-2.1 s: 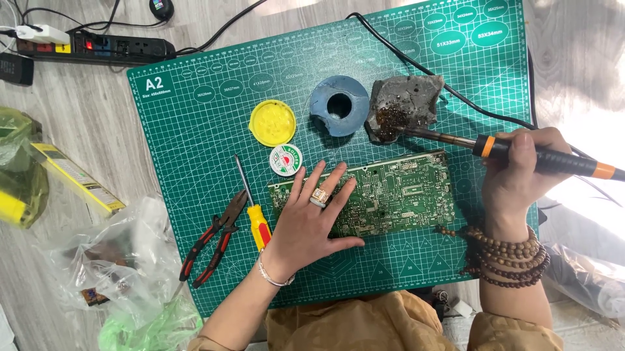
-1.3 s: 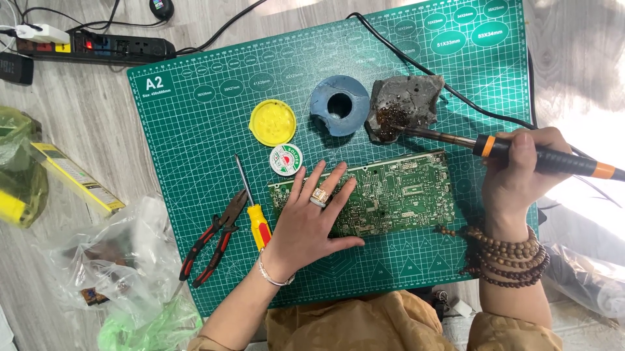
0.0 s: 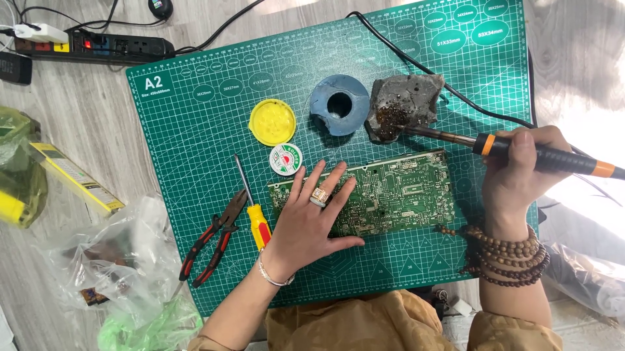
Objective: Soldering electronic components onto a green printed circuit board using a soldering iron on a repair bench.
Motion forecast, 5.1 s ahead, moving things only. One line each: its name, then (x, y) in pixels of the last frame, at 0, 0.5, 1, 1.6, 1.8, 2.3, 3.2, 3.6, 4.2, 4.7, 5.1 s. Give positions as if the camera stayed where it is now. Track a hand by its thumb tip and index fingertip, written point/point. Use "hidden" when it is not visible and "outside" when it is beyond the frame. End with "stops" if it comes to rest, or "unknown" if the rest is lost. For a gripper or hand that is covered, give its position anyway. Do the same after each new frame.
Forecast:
black and orange soldering iron: (501, 148) (501, 147) (501, 147) (500, 147) (502, 148) (504, 149) (517, 145) (526, 142) (529, 143) stops
left hand: (366, 244)/(356, 178) (366, 244)/(356, 178) (366, 245)/(357, 180) (367, 245)/(357, 180) (366, 246)/(356, 180) (365, 247)/(355, 180) (368, 249)/(356, 184) (369, 249)/(356, 183) (368, 247)/(358, 178) (365, 244)/(357, 179) (355, 232)/(347, 205)
right hand: (524, 131)/(514, 143) (523, 131)/(513, 142) (523, 133)/(518, 143) (525, 133)/(517, 141) (527, 132)/(519, 143) (529, 132)/(519, 145) (541, 126)/(526, 144) (549, 122)/(540, 144) (552, 124)/(547, 139) (561, 126)/(545, 142) (563, 127)/(537, 139)

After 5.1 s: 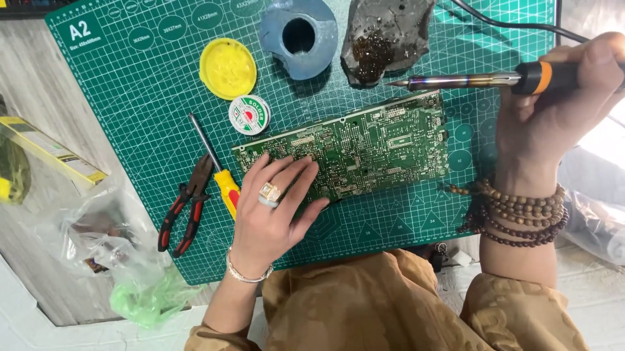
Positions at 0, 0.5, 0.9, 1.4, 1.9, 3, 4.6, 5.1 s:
black and orange soldering iron: (547, 77) (550, 81) (551, 79) (559, 79) (560, 77) (563, 64) hidden hidden
green printed circuit board: (345, 153) (345, 159) (348, 165) (354, 194) (355, 183) stops
left hand: (329, 198)/(316, 168) (339, 212)/(321, 142) (340, 211)/(332, 146) (341, 238)/(345, 181) (347, 245)/(347, 179) (334, 140)/(335, 144) (339, 275)/(347, 268) (387, 261)/(401, 249)
right hand: (596, 46)/(557, 68) (594, 48)/(571, 75) (591, 48)/(568, 79) (604, 44)/(575, 74) (604, 48)/(575, 64) (601, 62)/(566, 72) unknown

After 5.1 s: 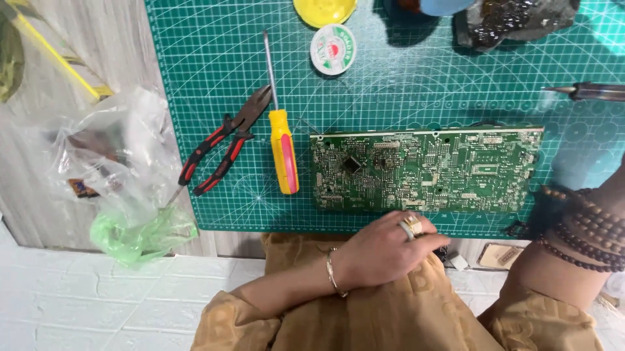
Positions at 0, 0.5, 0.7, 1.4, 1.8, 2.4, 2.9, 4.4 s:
black and orange soldering iron: hidden (617, 174) (596, 197) (554, 189) (545, 201) outside hidden outside
left hand: (426, 244)/(444, 236) (424, 231)/(439, 222) (404, 228)/(419, 219) (375, 212)/(382, 207) (408, 223)/(413, 213) (424, 223)/(431, 223) (423, 233)/(434, 232) (448, 215)/(460, 212)

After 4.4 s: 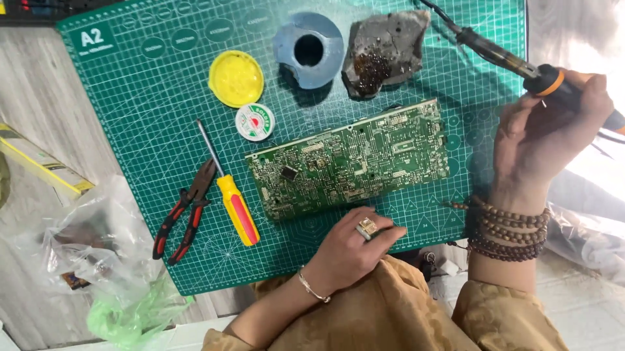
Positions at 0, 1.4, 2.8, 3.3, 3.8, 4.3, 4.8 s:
black and orange soldering iron: (547, 81) (527, 140) (513, 140) (522, 136) (509, 145) (514, 136) (472, 128)
left hand: (393, 235)/(400, 231) (384, 228)/(392, 221) (332, 309)/(355, 283) unknown
right hand: (596, 82)/(553, 83) (565, 125)/(536, 132) (556, 139)/(535, 154) (567, 133)/(539, 142) (533, 149)/(515, 139) (530, 128)/(514, 117) (501, 109)/(477, 115)

